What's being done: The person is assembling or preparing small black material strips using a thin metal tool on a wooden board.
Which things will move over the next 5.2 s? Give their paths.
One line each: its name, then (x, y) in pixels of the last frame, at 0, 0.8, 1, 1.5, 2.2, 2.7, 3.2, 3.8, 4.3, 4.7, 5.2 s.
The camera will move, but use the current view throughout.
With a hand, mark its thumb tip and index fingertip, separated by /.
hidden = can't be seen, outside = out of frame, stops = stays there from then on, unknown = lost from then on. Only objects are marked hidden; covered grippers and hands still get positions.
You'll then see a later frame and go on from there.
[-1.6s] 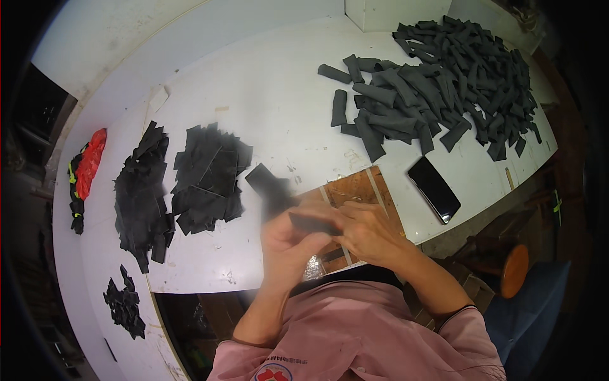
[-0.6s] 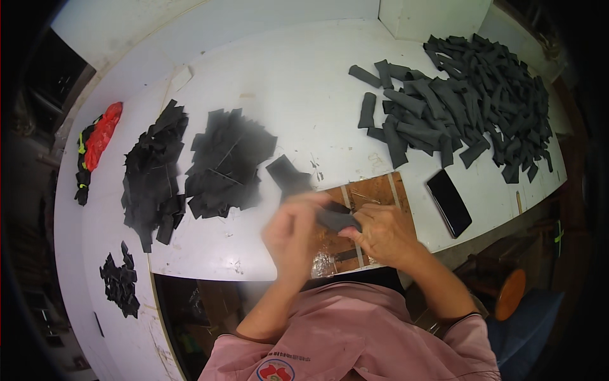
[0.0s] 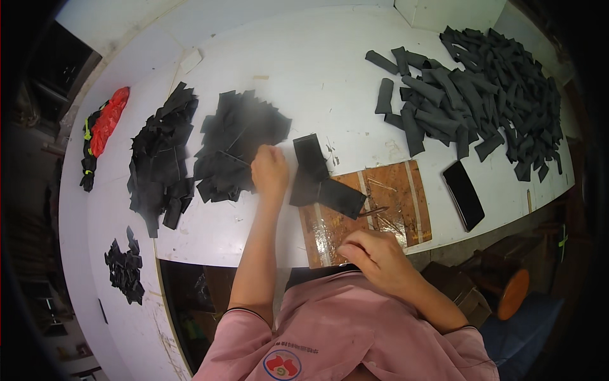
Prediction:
black fabric sleeve: (309, 154) (318, 200) (318, 203) (315, 208) (312, 210) (304, 212) (281, 203) (304, 223) (328, 256) (377, 247) (361, 207)
left hand: (289, 149)/(279, 153) (282, 210)/(289, 200) (296, 232)/(298, 219) (296, 230)/(300, 223) (295, 232)/(298, 226) (296, 224)/(296, 220) (295, 225)/(290, 218) (302, 228)/(298, 214) (329, 268)/(327, 236) (362, 234)/(361, 223) (344, 198)/(361, 180)
right hand: (347, 247)/(351, 248) (327, 190)/(312, 192) (328, 194)/(314, 195) (325, 194)/(309, 194) (320, 198)/(310, 199) (319, 217)/(326, 218) (311, 224)/(306, 217) (317, 223)/(321, 230) (339, 254)/(344, 251) (386, 235)/(392, 233) (372, 191)/(379, 206)

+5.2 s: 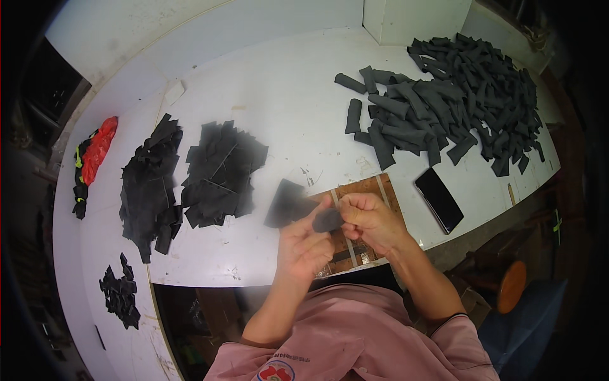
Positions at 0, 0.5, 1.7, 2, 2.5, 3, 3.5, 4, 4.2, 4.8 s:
black fabric sleeve: (284, 203) (284, 203) (284, 203) (284, 203) (284, 196) (289, 207) (285, 231) (291, 225) stops
left hand: (313, 214)/(328, 196) (324, 222)/(326, 200) (344, 224)/(343, 208) (291, 222)/(300, 213) (272, 201)/(263, 195) (273, 205)/(267, 205) (278, 223)/(278, 225) (267, 249)/(271, 241) stops
right hand: (337, 205)/(346, 218) (335, 207)/(337, 222) (337, 228)/(343, 218) (327, 238)/(344, 230) (419, 120)/(389, 142) (296, 249)/(304, 259) (285, 226)/(281, 230) (295, 220)/(289, 219) stops

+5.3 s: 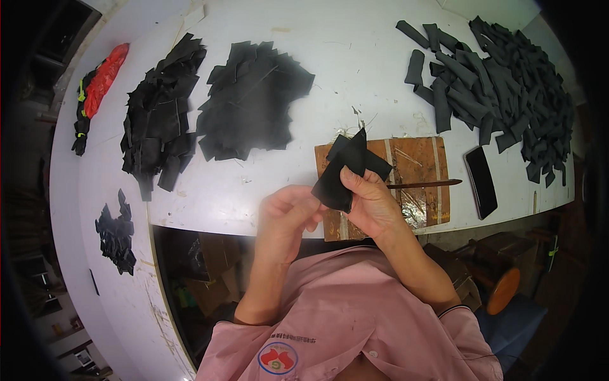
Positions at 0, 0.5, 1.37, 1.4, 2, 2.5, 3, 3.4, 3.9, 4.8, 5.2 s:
black fabric sleeve: (342, 174) (339, 172) (323, 196) (321, 194) (367, 228) (454, 244) (440, 249) (419, 181) (410, 188) (408, 179) (436, 190)
left hand: (314, 198)/(316, 193) (313, 195)/(313, 193) (318, 202)/(315, 183) (318, 199)/(314, 180) (355, 219)/(355, 195) (420, 234)/(426, 195) (414, 233)/(420, 209) (391, 168)/(411, 147) (410, 195)/(409, 168) (385, 177)/(386, 168) (440, 196)/(440, 185)
right hand: (347, 169)/(338, 167) (334, 188)/(333, 188) (336, 204)/(333, 206) (337, 199)/(333, 204) (376, 222)/(381, 221) (444, 232)/(458, 230) (439, 225)/(441, 229) (421, 165)/(425, 179) (397, 170)/(395, 180) (404, 195)/(419, 177) (405, 194)/(405, 183)

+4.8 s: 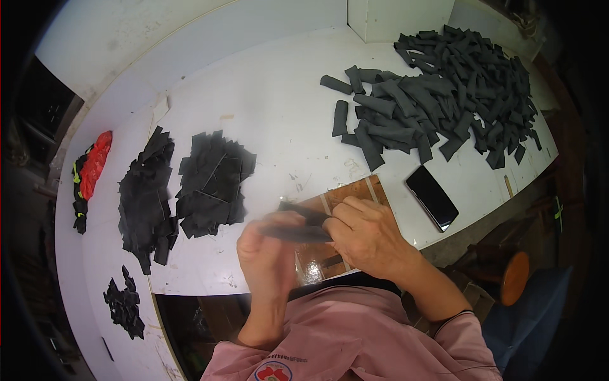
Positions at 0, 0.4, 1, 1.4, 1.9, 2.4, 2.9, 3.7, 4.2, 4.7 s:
black fabric sleeve: (297, 232) (340, 232) (333, 224) (308, 229) (310, 230) (317, 228) (263, 268) (305, 321) (310, 308) (314, 311)
left hand: (279, 236)/(284, 228) (343, 236)/(344, 227) (343, 236)/(345, 225) (270, 223)/(284, 216) (304, 228)/(309, 215) (307, 226)/(311, 219) (245, 291)/(228, 280) (297, 301)/(297, 294) (300, 291)/(300, 289) (303, 290)/(302, 287)
right hand: (323, 241)/(334, 224) (332, 239)/(332, 230) (331, 241)/(331, 232) (323, 244)/(338, 235) (324, 242)/(339, 235) (321, 242)/(335, 230) (300, 286)/(308, 289) (313, 294)/(316, 290) (310, 295)/(316, 292) (317, 284)/(319, 283)

